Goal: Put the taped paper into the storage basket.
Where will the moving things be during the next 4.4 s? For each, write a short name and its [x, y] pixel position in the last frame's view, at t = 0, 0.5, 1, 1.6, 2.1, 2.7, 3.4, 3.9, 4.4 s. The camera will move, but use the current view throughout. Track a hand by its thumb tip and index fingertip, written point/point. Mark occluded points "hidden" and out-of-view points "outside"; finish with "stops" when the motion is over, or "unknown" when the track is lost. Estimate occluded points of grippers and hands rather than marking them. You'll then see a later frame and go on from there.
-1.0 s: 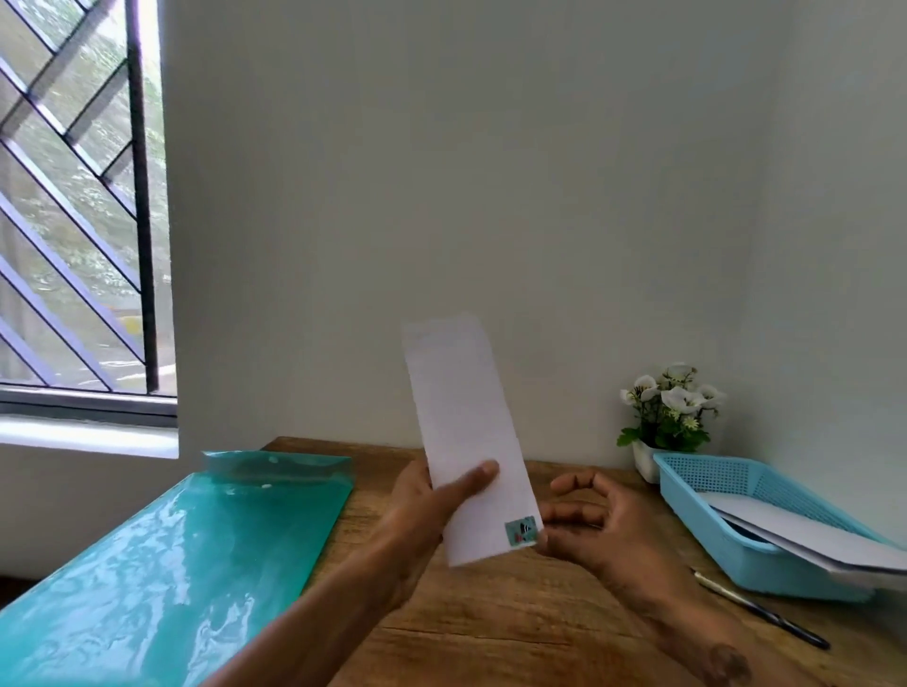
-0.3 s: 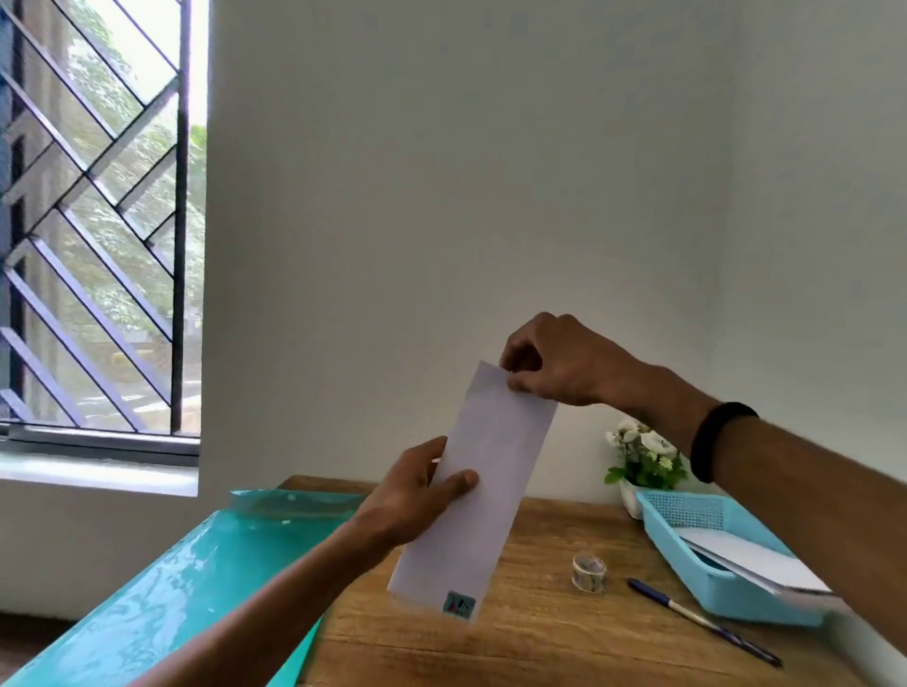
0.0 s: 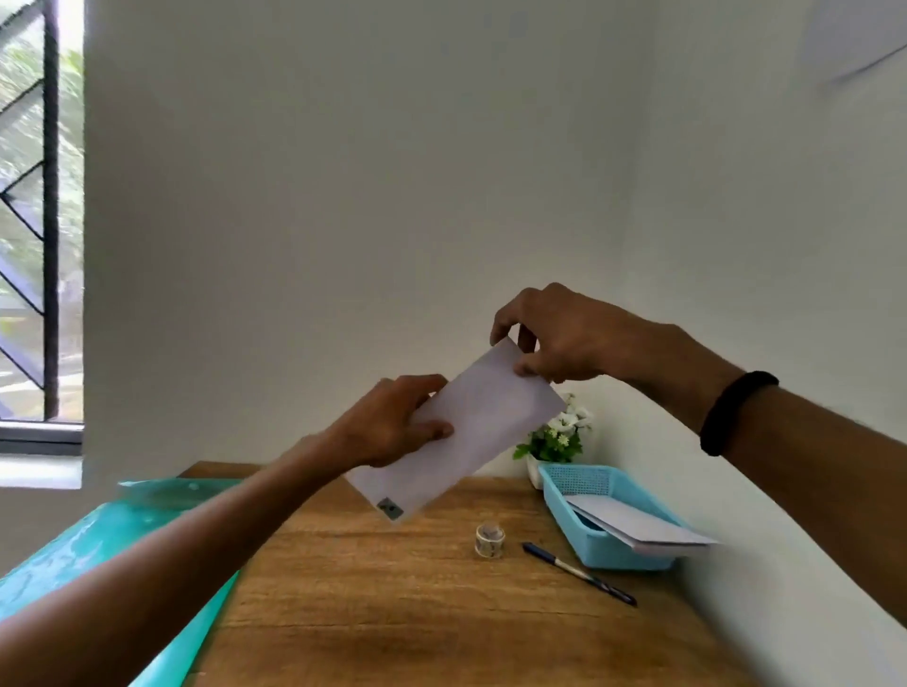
white folded paper with tape: [458, 429] [650, 433] [665, 521] [642, 515] stops
small tape roll: [489, 541] [489, 541] [489, 541] [489, 541] [489, 541] [500, 519] [516, 480] stops
blue-capped pen: [578, 574] [578, 574] [578, 574] [578, 574] [583, 575] [535, 518] [531, 489] [535, 496] [535, 496]
left hand: [454, 420]/[450, 403] [714, 548]/[697, 492] [669, 567]/[679, 548] [622, 567]/[640, 530] [528, 533]/[500, 487] [516, 513]/[505, 508] [521, 486]/[513, 467] [507, 528]/[506, 509] [195, 507]/[190, 502]
right hand: [521, 367]/[500, 347] [770, 483]/[776, 436] [769, 557]/[757, 537] [714, 552]/[695, 515] [618, 594]/[606, 563] [538, 533]/[531, 528] [530, 505]/[529, 491] [510, 510]/[501, 499] [290, 529]/[299, 516]

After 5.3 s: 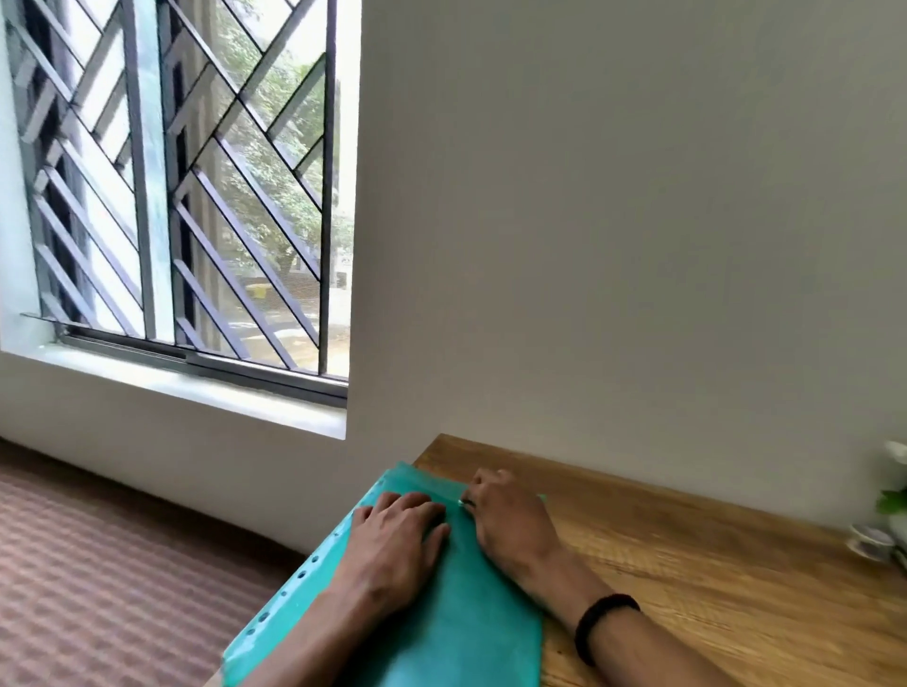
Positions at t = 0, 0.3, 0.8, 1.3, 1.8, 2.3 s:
green plastic folder: [432, 595] [431, 594] [464, 531] [472, 520] [485, 516] [485, 516]
left hand: [449, 519]/[447, 501] [441, 523]/[438, 519] [495, 546]/[461, 499] [504, 550]/[468, 500] [643, 642]/[615, 604] outside
right hand: [474, 497]/[470, 509] [445, 533]/[471, 502] [476, 484]/[502, 459] [535, 493]/[551, 498] outside outside

